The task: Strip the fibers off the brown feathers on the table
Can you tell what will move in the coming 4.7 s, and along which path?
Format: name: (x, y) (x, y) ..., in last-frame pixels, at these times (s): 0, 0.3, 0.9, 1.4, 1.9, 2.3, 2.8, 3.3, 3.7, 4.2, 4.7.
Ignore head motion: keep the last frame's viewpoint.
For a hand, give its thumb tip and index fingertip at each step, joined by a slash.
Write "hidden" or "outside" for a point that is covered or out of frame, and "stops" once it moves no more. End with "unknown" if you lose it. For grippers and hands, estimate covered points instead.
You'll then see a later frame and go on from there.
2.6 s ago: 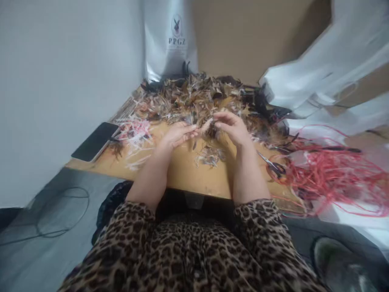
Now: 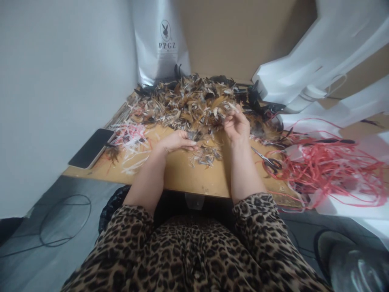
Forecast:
small bunch of brown and grey feathers: (193, 135) (182, 122) (184, 123) (184, 119) (186, 121) (187, 122) (185, 121) (187, 122) (190, 123) (192, 125) (188, 123)
light tan feather: (227, 111) (214, 117) (197, 126) (197, 118) (200, 118) (198, 118) (195, 117) (196, 118) (198, 117) (201, 117) (205, 112)
left hand: (197, 145)/(196, 145) (190, 128)/(191, 129) (192, 129)/(192, 130) (192, 125)/(194, 126) (192, 128)/(193, 129) (195, 128)/(194, 132) (193, 125)/(192, 130) (196, 128)/(195, 132) (197, 130)/(195, 134) (198, 132)/(197, 136) (195, 130)/(196, 131)
right hand: (233, 108)/(234, 105) (218, 117)/(220, 115) (201, 124)/(201, 121) (194, 122)/(195, 124) (195, 123)/(197, 125) (195, 125)/(197, 127) (195, 122)/(196, 123) (193, 124)/(197, 126) (197, 119)/(200, 123) (200, 119)/(203, 123) (204, 114)/(205, 119)

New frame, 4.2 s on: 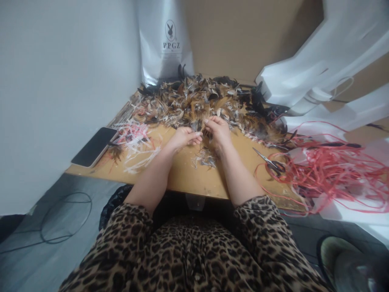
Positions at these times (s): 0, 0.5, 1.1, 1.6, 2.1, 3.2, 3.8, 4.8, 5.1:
small bunch of brown and grey feathers: (195, 126) (191, 124) (193, 125) (191, 123) (190, 123) (188, 116) (189, 117) (188, 115) (191, 114)
light tan feather: (205, 118) (209, 112) (202, 119) (199, 120) (196, 120) hidden hidden hidden hidden
left hand: (202, 133)/(201, 137) (198, 130)/(199, 132) (200, 132)/(199, 135) (197, 131)/(195, 134) (197, 130)/(196, 134) (192, 124)/(192, 127) (192, 124)/(192, 127) (192, 122)/(192, 124) (195, 122)/(193, 125)
right hand: (204, 120)/(207, 124) (208, 115)/(209, 120) (200, 120)/(203, 124) (197, 127)/(200, 128) (196, 126)/(198, 127) (199, 134)/(199, 134) (194, 136)/(194, 139) (199, 121)/(200, 127) (195, 126)/(200, 133)

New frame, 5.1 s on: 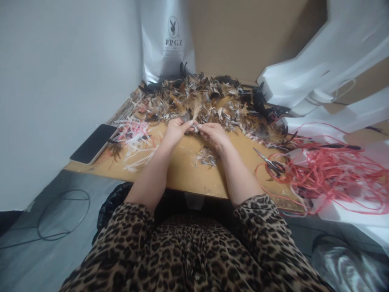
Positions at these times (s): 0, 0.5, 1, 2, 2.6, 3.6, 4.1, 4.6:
small bunch of brown and grey feathers: (193, 113) (195, 114) (191, 116) (195, 118) (196, 121) (194, 119) (194, 118) (201, 123)
left hand: (197, 121)/(195, 123) (198, 123)/(197, 125) (195, 123)/(195, 125) (200, 127)/(197, 132) (201, 130)/(199, 134) (198, 125)/(197, 129) (199, 126)/(200, 128) (206, 132)/(206, 130)
right hand: (197, 125)/(201, 132) (195, 130)/(197, 132) (200, 121)/(202, 123) (198, 124)/(200, 125) (197, 123)/(201, 128) (225, 141)/(229, 138) (220, 140)/(220, 141) (213, 143)/(212, 143)

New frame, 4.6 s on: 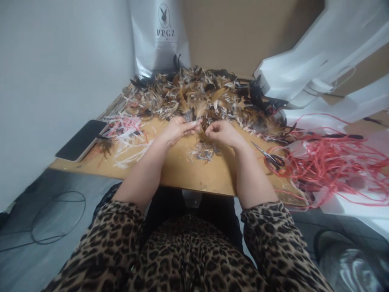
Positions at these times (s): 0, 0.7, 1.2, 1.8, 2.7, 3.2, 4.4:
small bunch of brown and grey feathers: (194, 114) (177, 104) (188, 111) (195, 117) (197, 117) stops
brown feather: (203, 128) (212, 120) (198, 120) (202, 119) hidden hidden hidden
left hand: (199, 123)/(200, 122) (184, 113)/(185, 111) (193, 120)/(195, 117) (201, 125)/(202, 126) (204, 127)/(203, 130) (203, 127)/(202, 131) (204, 132)/(202, 136)
right hand: (208, 136)/(207, 136) (212, 116)/(212, 119) (200, 120)/(199, 119) (204, 120)/(204, 123) (202, 120)/(203, 123) (201, 121)/(203, 123) (202, 127)/(204, 127)

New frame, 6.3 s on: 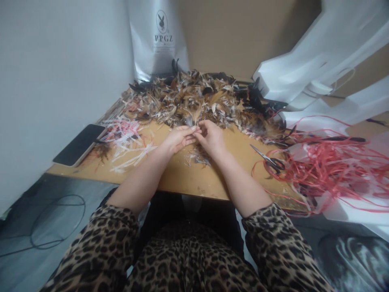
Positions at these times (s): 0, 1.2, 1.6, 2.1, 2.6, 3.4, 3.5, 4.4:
small bunch of brown and grey feathers: (192, 118) (166, 107) (166, 108) (175, 110) (172, 107) (184, 113) (185, 114) (186, 115)
brown feather: hidden hidden hidden (204, 122) (211, 120) (197, 128) (197, 128) (207, 120)
left hand: (197, 127)/(198, 129) (174, 113)/(176, 113) (175, 114)/(176, 115) (180, 116)/(182, 118) (178, 113)/(180, 113) (191, 120)/(191, 122) (192, 121)/(192, 124) (192, 123)/(192, 126)
right hand: (195, 133)/(197, 127) (200, 121)/(199, 121) (193, 116)/(197, 115) (207, 124)/(211, 127) (214, 118)/(212, 119) (204, 132)/(202, 132) (205, 131)/(202, 132) (209, 117)/(208, 118)

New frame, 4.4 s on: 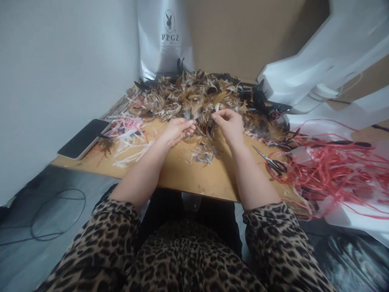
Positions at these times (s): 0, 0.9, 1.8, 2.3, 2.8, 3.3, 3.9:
brown feather: (210, 118) (203, 125) (204, 125) (202, 121) (202, 116) hidden hidden
left hand: (195, 121)/(195, 124) (197, 122)/(196, 125) (191, 117)/(191, 119) (199, 126)/(199, 130) (201, 128)/(200, 131) (196, 123)/(197, 126) (196, 123)/(196, 124)
right hand: (213, 115)/(212, 117) (204, 120)/(205, 123) (205, 124)/(207, 127) (202, 118)/(207, 123) (200, 118)/(204, 123) (214, 132)/(215, 134) (212, 132)/(213, 134)

